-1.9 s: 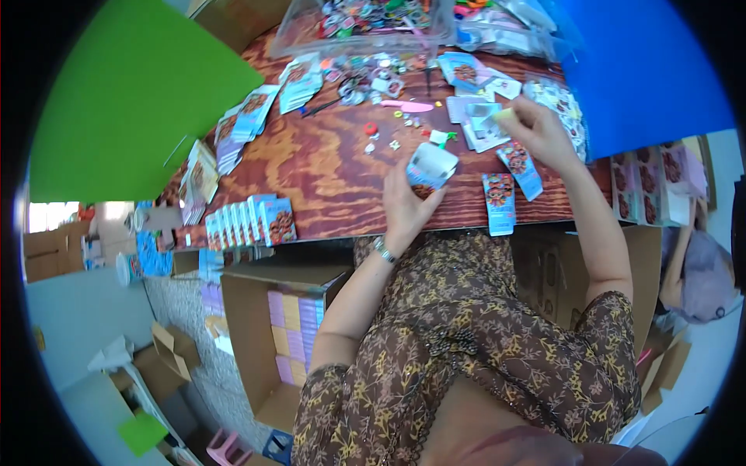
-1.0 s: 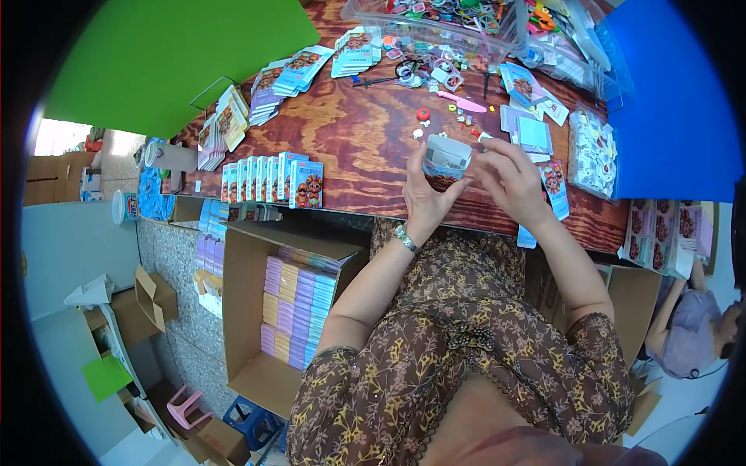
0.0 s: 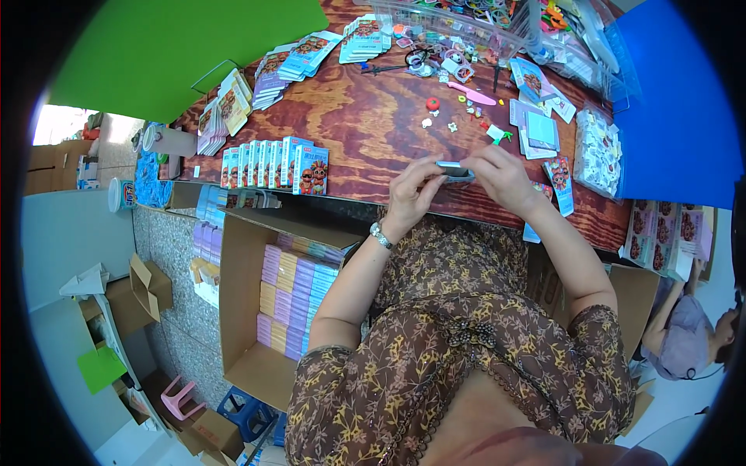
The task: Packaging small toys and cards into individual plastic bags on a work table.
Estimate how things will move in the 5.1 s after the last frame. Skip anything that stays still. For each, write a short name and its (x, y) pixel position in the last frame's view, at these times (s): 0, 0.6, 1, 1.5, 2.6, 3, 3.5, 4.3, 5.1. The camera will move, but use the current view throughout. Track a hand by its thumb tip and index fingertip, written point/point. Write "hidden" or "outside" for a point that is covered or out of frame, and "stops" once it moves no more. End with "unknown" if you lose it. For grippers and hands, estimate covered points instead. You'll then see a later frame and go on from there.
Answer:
blue cartoon toy box: (453, 172) (448, 172) (449, 178) (440, 160) (327, 170) stops
blue cartoon toy box: (561, 184) (561, 184) (561, 184) (561, 184) (569, 190) (523, 204) (475, 172) (459, 161) (441, 165)
light blue card: (541, 129) (541, 129) (541, 129) (541, 129) (541, 129) (541, 129) (541, 130) (492, 154) hidden
left hand: (443, 179)/(441, 169) (442, 178)/(437, 169) (439, 187)/(441, 180) (431, 172)/(428, 155) (444, 172)/(449, 139) (497, 214)/(524, 176) (475, 192)/(452, 159) (468, 180)/(438, 154) (444, 182)/(420, 154)
right hand: (476, 170)/(468, 162) (466, 178)/(459, 166) (470, 196)/(457, 181) (480, 175)/(474, 158) (547, 172)/(552, 147) (499, 163)/(479, 160) (548, 137)/(553, 111) (513, 153)/(505, 144) (505, 124)/(504, 111)

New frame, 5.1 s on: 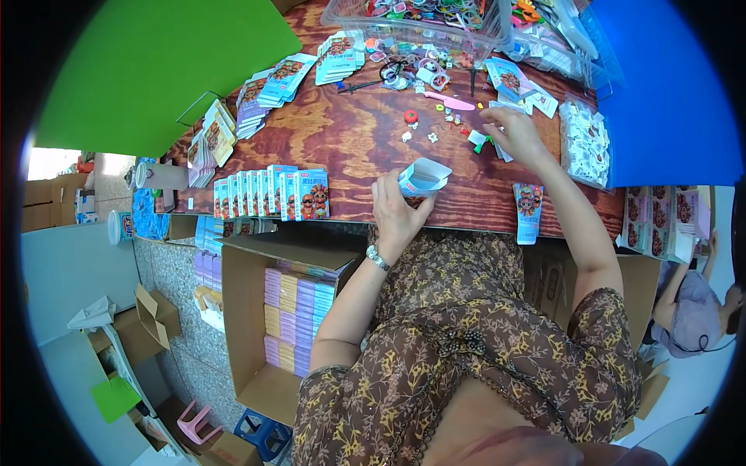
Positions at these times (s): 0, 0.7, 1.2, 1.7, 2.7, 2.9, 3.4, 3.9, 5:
blue cartoon toy box: (422, 179) (420, 180) (416, 179) (415, 177) (440, 168) (450, 169) (452, 175) (454, 178) (458, 181)
small green toy: (488, 139) (478, 129) (467, 104) hidden hidden hidden hidden hidden hidden
left hand: (429, 194)/(402, 170) (428, 195)/(401, 170) (427, 192)/(402, 171) (429, 191)/(400, 168) (447, 187)/(419, 152) (453, 189)/(430, 154) (452, 193)/(428, 156) (453, 198)/(430, 160) (454, 201)/(432, 163)
right hand: (485, 128)/(484, 114) (480, 129)/(479, 125) (469, 104)/(462, 93) (446, 80)/(452, 79) (572, 132)/(571, 121) (587, 122)/(590, 118) (578, 138)/(580, 136) (583, 156)/(585, 145) (569, 156)/(575, 156)

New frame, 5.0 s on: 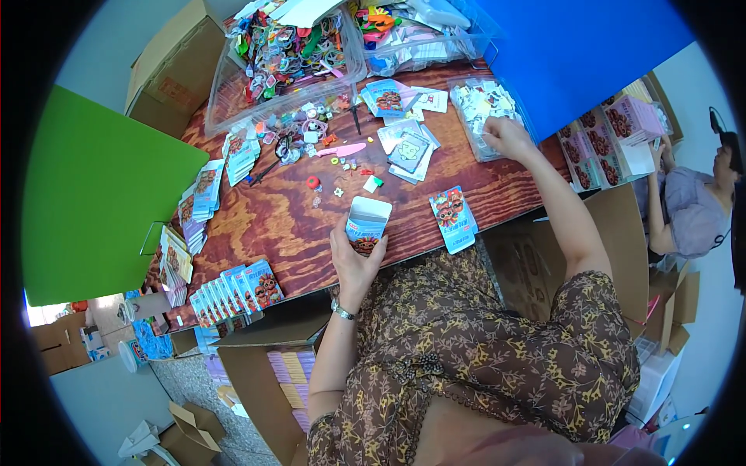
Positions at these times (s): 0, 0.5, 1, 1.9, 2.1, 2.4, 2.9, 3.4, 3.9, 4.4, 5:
blue cartoon toy box: (367, 225) (368, 225) (381, 210) (368, 228) (370, 227) (364, 232) (363, 233) (364, 233) (367, 227) (372, 223) (374, 224)
small white packet: hidden (502, 112) (396, 187) hidden hidden hidden hidden hidden hidden hidden hidden
left hand: (382, 239)/(347, 215) (384, 238)/(348, 214) (396, 226)/(359, 198) (370, 243)/(358, 230) (369, 244)/(361, 234) (362, 241)/(352, 235) (365, 242)/(348, 233) (367, 243)/(358, 235) (372, 239)/(356, 227) (372, 239)/(358, 226) (374, 240)/(365, 225)
right hand: (484, 137)/(490, 134) (497, 119)/(501, 117) (399, 196)/(390, 186) (386, 226)/(371, 220) (382, 220)/(374, 214) (380, 226)/(375, 224) (381, 230)/(367, 226) (391, 244)/(368, 239) (392, 229)/(371, 219) (393, 220)/(387, 210) (392, 216)/(387, 210)

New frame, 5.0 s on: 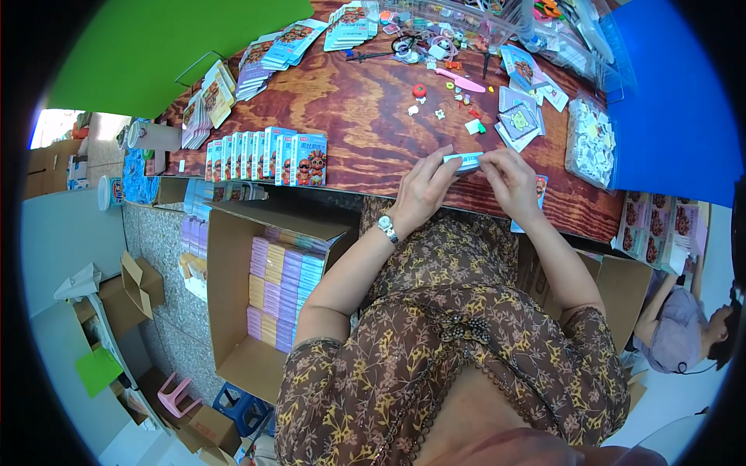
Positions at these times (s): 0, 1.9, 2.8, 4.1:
blue cartoon toy box: (464, 163) (449, 174) (454, 171) (331, 159)
left hand: (452, 177)/(458, 158) (465, 196)/(439, 140) (456, 191)/(433, 136) (342, 180)/(318, 154)
right hand: (484, 166)/(483, 158) (480, 181)/(468, 168) (461, 189)/(458, 157) (371, 145)/(363, 120)

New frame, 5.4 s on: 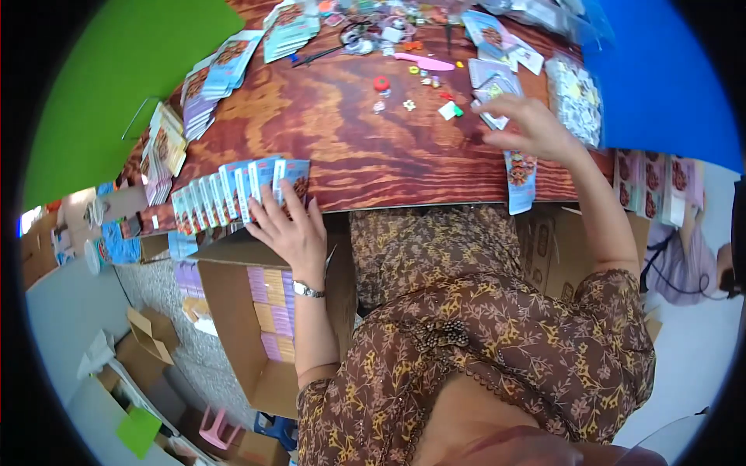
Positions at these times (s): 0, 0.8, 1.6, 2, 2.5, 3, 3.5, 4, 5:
blue cartoon toy box: (293, 182) (333, 188) stops
blue cartoon toy box: (521, 179) (482, 194) (455, 155) (449, 148) (437, 154) (444, 160) (418, 158) (413, 169) (437, 166)
dark card with green picture: (495, 90) (495, 90) (505, 96) (480, 122) (473, 142) (461, 154) hidden hidden hidden
left hand: (310, 199)/(284, 181) (474, 200)/(472, 148) (466, 173)/(424, 145) (457, 165)/(418, 141) (444, 166)/(407, 142) (442, 171)/(416, 148) (427, 170)/(397, 146) (418, 182)/(393, 157) (428, 179)/(405, 154)
right hand: (489, 136)/(475, 107) (468, 152)/(448, 151) (519, 87)/(518, 87) (511, 130)/(511, 117) (503, 136)/(502, 127) (486, 144)/(480, 138) (445, 162)/(425, 152) (400, 104)/(396, 92) (516, 299)/(517, 296)

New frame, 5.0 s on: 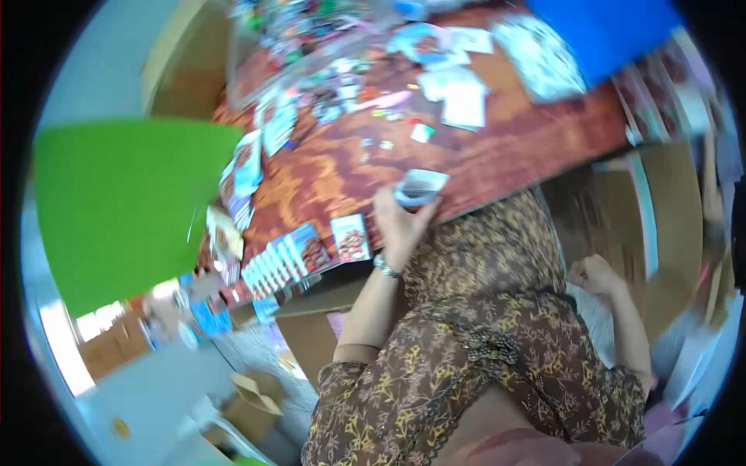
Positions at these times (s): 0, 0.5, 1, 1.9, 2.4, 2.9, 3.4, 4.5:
blue cartoon toy box: (420, 189) (429, 186) (431, 186) (429, 183) (402, 170) (398, 170) (400, 175) (421, 170)
black toy glasses: hidden (322, 97) (355, 117) (356, 111) (334, 92) (372, 177) (398, 181) (408, 161)
light blue toy glasses: hidden (331, 111) (367, 122) (360, 117) stops
left hand: (434, 198)/(403, 186) (442, 193)/(403, 180) (442, 195)/(404, 180) (439, 194)/(402, 181) (426, 175)/(386, 177) (419, 171)/(373, 165) (417, 184)/(378, 170) (445, 184)/(405, 165)
right hand: (573, 279)/(574, 276) (339, 117)/(318, 102) (376, 103)/(366, 95) (372, 103)/(360, 101) (342, 84)/(333, 81) (380, 165)/(359, 164) (415, 171)/(399, 173) (409, 145)/(388, 140)

